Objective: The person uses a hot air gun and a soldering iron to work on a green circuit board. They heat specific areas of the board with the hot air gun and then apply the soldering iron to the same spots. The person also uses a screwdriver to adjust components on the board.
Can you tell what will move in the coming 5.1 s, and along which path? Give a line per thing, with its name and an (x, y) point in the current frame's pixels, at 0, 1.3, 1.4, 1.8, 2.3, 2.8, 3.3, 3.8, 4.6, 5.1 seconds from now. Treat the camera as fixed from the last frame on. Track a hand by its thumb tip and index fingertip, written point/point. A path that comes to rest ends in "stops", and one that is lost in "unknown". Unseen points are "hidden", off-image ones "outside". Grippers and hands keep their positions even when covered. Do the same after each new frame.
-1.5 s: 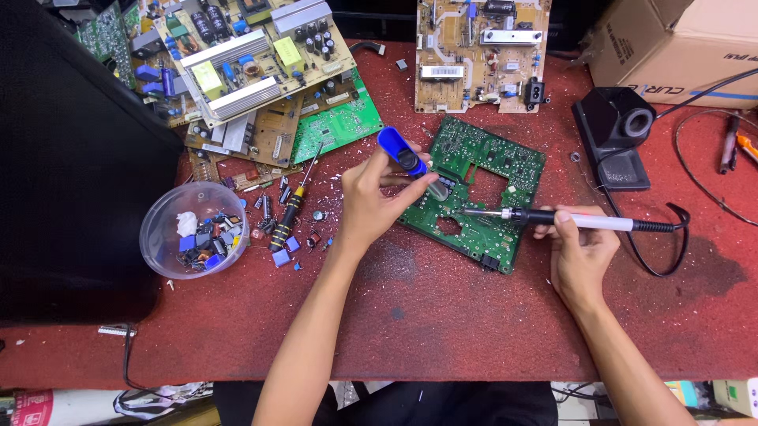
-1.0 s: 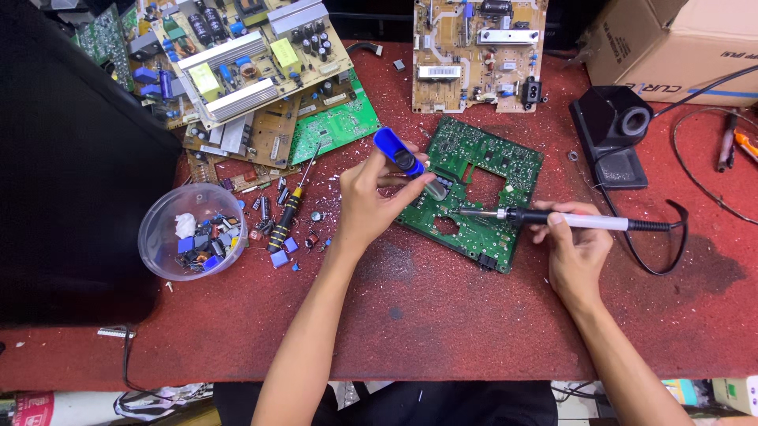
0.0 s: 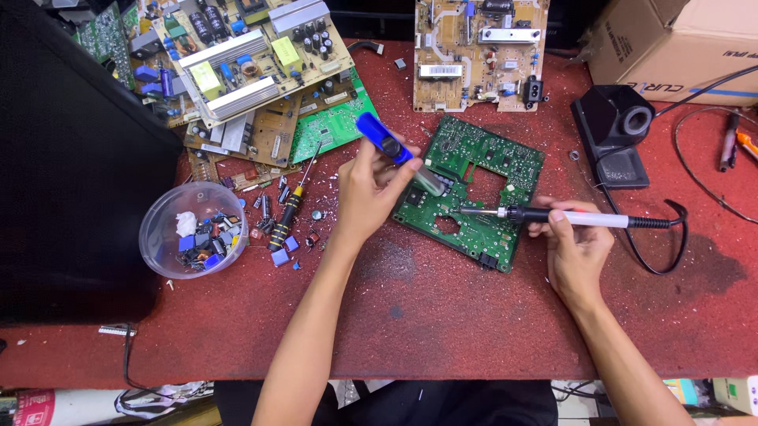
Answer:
blue desoldering pump: (402, 156) (407, 160) (407, 160) (409, 161) (405, 159) (405, 158) (406, 158) (404, 159) (420, 169) (426, 173)
left hand: (419, 162)/(403, 142) (425, 167)/(409, 147) (425, 167)/(409, 145) (425, 168)/(411, 147) (424, 168)/(406, 144) (424, 167)/(406, 145) (424, 168)/(406, 145) (422, 166)/(406, 144) (439, 181)/(425, 155) (445, 184)/(433, 158)
right hand: (553, 210)/(556, 206) (556, 215)/(556, 211) (554, 215)/(556, 211) (554, 213)/(556, 210) (557, 210)/(557, 208) (558, 211)/(558, 207) (558, 211)/(558, 208) (542, 219)/(548, 218) (569, 205)/(570, 206) (566, 206)/(569, 205)

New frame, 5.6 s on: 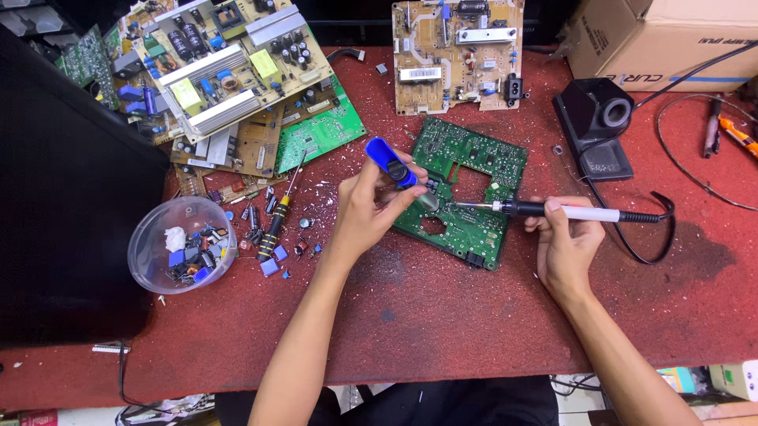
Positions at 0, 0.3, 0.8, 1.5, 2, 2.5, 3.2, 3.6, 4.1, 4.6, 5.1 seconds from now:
blue desoldering pump: (403, 176) (402, 175) (403, 175) (356, 156) (301, 174) (320, 166) (332, 145) (349, 148) (373, 159) stops
left hand: (423, 187)/(409, 162) (422, 187)/(406, 161) (422, 186)/(406, 163) (361, 150)/(358, 136) (227, 149)/(293, 155) (301, 143)/(288, 144) (343, 143)/(315, 111) (366, 151)/(353, 125) (388, 166)/(379, 137) (391, 170)/(384, 142) (392, 172)/(386, 146)

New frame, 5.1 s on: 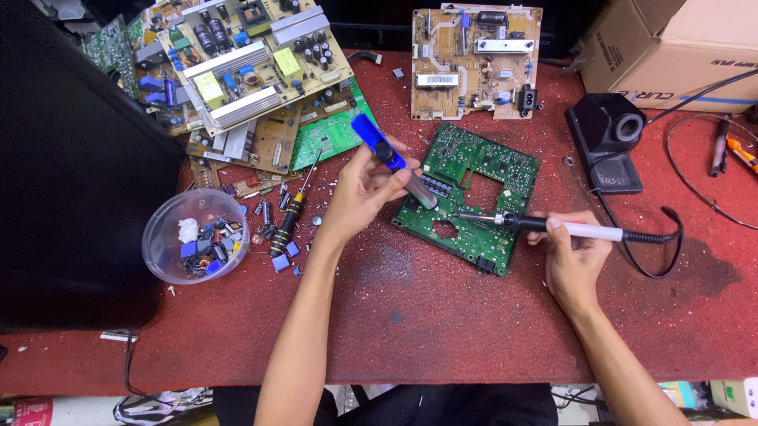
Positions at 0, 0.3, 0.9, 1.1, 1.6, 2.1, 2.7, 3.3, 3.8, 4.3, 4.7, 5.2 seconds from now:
white and black soldering iron: (550, 226) (546, 229) (548, 200) (548, 191) (547, 197) (547, 205) (539, 203) (539, 205) (539, 201) (539, 209) (539, 201) (541, 202)
right hand: (551, 217)/(552, 216) (545, 221)/(546, 220) (544, 189)/(542, 190) (541, 182)/(537, 184) (539, 192)/(539, 186) (536, 199)/(539, 197) (531, 199)/(533, 196) (534, 197)/(533, 196) (534, 194)/(534, 195) (528, 198)/(531, 199) (535, 188)/(532, 192) (537, 190)/(536, 194)

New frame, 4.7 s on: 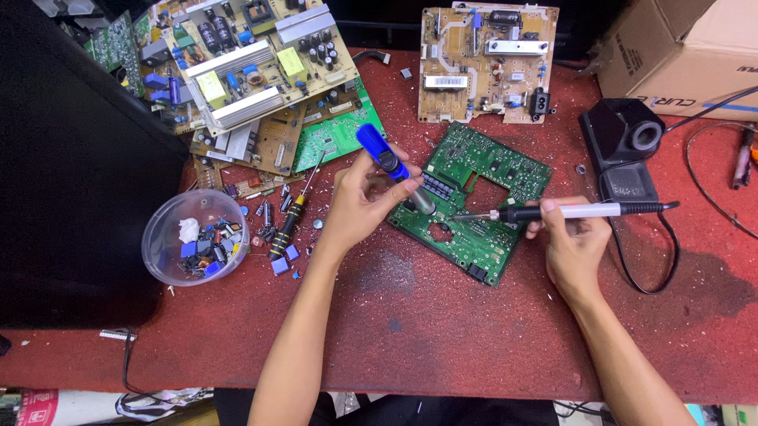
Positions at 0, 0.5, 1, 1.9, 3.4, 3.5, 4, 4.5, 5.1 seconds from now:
right hand: (543, 199)/(540, 203) (545, 200)/(544, 204) (544, 200)/(543, 205) (550, 199)/(547, 202) (540, 211)/(550, 206) (542, 210)/(553, 206) (537, 216)/(552, 212) (549, 198)/(553, 198) (549, 199)/(553, 200)

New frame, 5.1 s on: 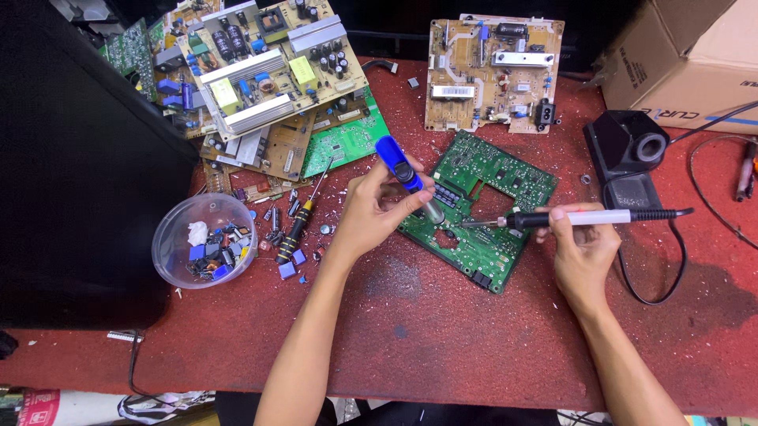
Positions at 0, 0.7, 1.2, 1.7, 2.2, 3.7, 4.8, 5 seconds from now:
blue desoldering pump: (411, 181) (413, 182) (408, 179) (411, 179) (424, 180) (342, 178) (358, 158) (357, 156)
white and black soldering iron: (554, 219) (543, 234) (531, 234) (564, 212) (561, 211) (535, 231) (533, 228) (531, 227)
left hand: (431, 194)/(421, 169) (432, 195)/(422, 169) (427, 189)/(417, 165) (432, 193)/(422, 168) (446, 195)/(438, 175) (336, 160)/(353, 155) (360, 159)/(342, 147) (358, 158)/(342, 146)
right hand: (555, 207)/(559, 209) (532, 228)/(548, 227) (513, 233)/(528, 227) (566, 201)/(569, 199) (562, 202)/(568, 200) (520, 223)/(529, 223) (527, 221)/(536, 218) (527, 221)/(536, 218)

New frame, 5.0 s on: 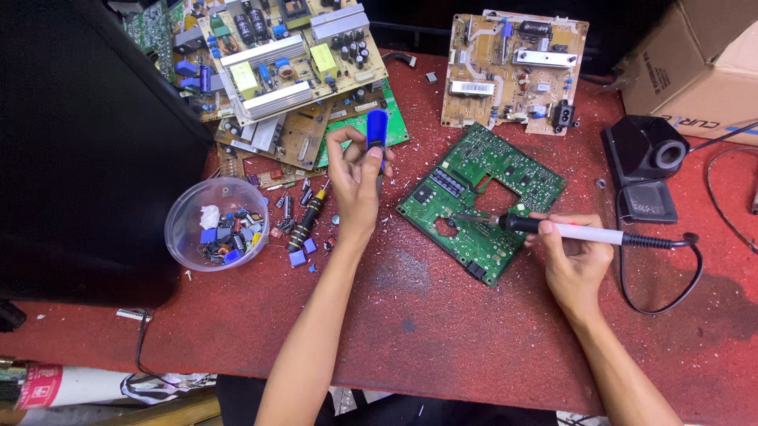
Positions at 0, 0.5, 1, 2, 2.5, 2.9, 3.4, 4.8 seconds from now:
blue desoldering pump: (377, 148) (374, 152) (340, 156) (347, 158) (347, 158) (348, 159) (351, 156) (362, 156)
white and black soldering iron: (547, 228) (534, 216) (487, 177) (485, 170) (488, 176) (539, 209) (549, 213) (548, 207)
left hand: (378, 149)/(362, 137) (374, 146)/(360, 137) (331, 139)/(324, 134) (340, 141)/(334, 137) (338, 142)/(333, 137) (340, 142)/(335, 136) (341, 140)/(335, 133) (352, 144)/(346, 134)
right hand: (543, 223)/(552, 220) (507, 218)/(518, 209) (462, 201)/(475, 186) (462, 193)/(472, 177) (465, 193)/(475, 182) (518, 207)/(527, 202) (542, 204)/(548, 203) (545, 197)/(547, 197)

